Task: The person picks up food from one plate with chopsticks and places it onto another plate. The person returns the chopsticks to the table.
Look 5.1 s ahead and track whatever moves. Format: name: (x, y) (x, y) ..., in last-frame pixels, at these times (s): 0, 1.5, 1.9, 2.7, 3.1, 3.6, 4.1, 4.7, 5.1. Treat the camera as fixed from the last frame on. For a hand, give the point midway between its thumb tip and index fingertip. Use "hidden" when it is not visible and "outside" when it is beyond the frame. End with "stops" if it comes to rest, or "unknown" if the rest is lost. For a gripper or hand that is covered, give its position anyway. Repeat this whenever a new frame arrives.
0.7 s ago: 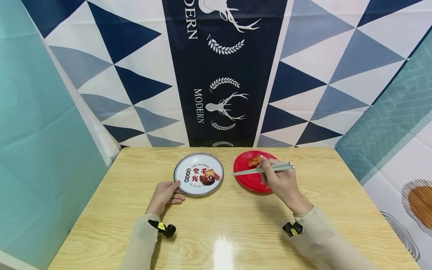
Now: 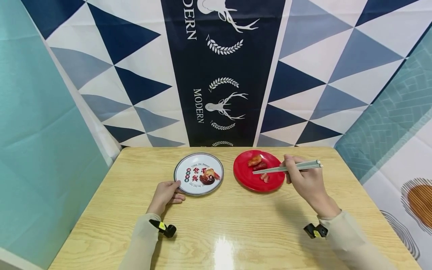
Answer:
pale green chopsticks: (287, 168) (297, 166) (295, 167) (288, 171) (286, 172) (282, 171) stops
right hand: (291, 165) (300, 167) (296, 167) (290, 173) (286, 176) (283, 176) (282, 174) (285, 174) (281, 175)

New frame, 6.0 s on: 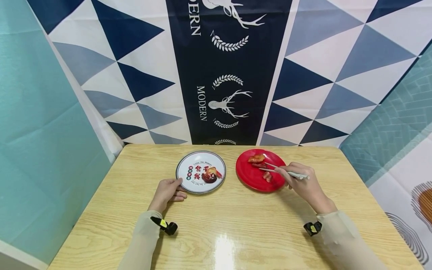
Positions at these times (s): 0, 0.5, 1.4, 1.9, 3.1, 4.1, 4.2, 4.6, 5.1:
pale green chopsticks: (283, 172) (281, 170) (285, 171) (288, 171) (292, 171) (295, 172) stops
right hand: (283, 173) (283, 173) (290, 177) (292, 175) (295, 172) (299, 173) stops

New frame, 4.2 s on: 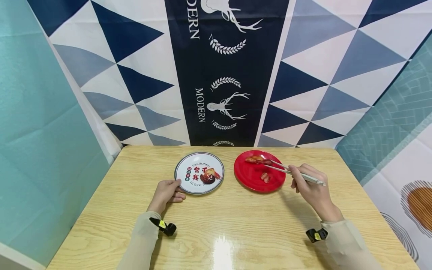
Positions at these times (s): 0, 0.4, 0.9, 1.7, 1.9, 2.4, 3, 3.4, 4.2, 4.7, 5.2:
pale green chopsticks: (293, 173) (293, 173) (293, 173) (294, 173) (294, 173) (292, 173) (288, 174) (288, 174) (285, 172) (282, 171) (280, 169)
dark red chicken drumstick: (265, 163) (264, 162) (264, 162) (264, 161) (263, 161) (261, 162) (259, 163) (259, 162) (255, 162) (253, 160) (251, 160)
right hand: (297, 174) (299, 176) (299, 175) (298, 176) (299, 176) (295, 175) (292, 176) (293, 177) (289, 176) (287, 175) (285, 175)

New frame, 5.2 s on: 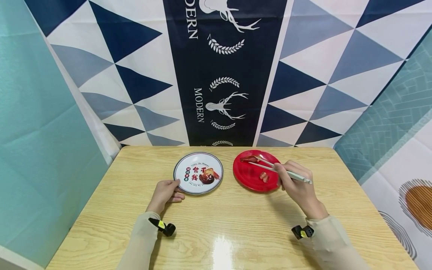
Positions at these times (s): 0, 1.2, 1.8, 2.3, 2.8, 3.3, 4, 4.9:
pale green chopsticks: (279, 169) (272, 169) (271, 169) (270, 169) (270, 169) (268, 168) (264, 168) (261, 168)
dark red chicken drumstick: (250, 159) (244, 160) (242, 159) (241, 160) (241, 159) (238, 159) (234, 158) (230, 159)
right hand: (284, 174) (277, 174) (276, 172) (274, 171) (274, 171) (270, 171) (266, 170) (262, 173)

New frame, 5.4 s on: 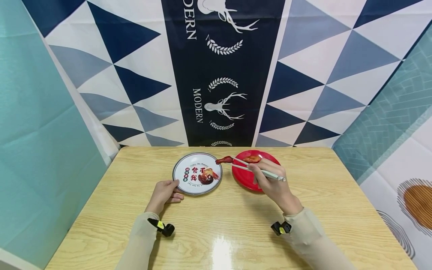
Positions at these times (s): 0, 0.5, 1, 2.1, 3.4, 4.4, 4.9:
pale green chopsticks: (257, 170) (255, 171) (251, 173) (244, 174) (240, 173) stops
dark red chicken drumstick: (225, 160) (224, 162) (220, 164) (217, 167) (212, 167) stops
right hand: (256, 172) (253, 172) (249, 174) (244, 174) (240, 177) stops

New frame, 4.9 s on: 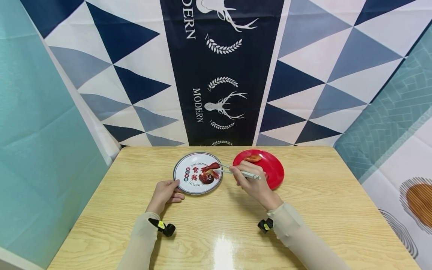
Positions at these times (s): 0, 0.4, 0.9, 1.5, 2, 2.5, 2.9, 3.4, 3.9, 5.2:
pale green chopsticks: (238, 173) (236, 172) (234, 172) (232, 172) (232, 171) (233, 171) (234, 169) stops
right hand: (239, 175) (237, 174) (235, 174) (234, 174) (233, 173) (232, 171) (233, 170) (236, 170) (235, 170) (231, 168)

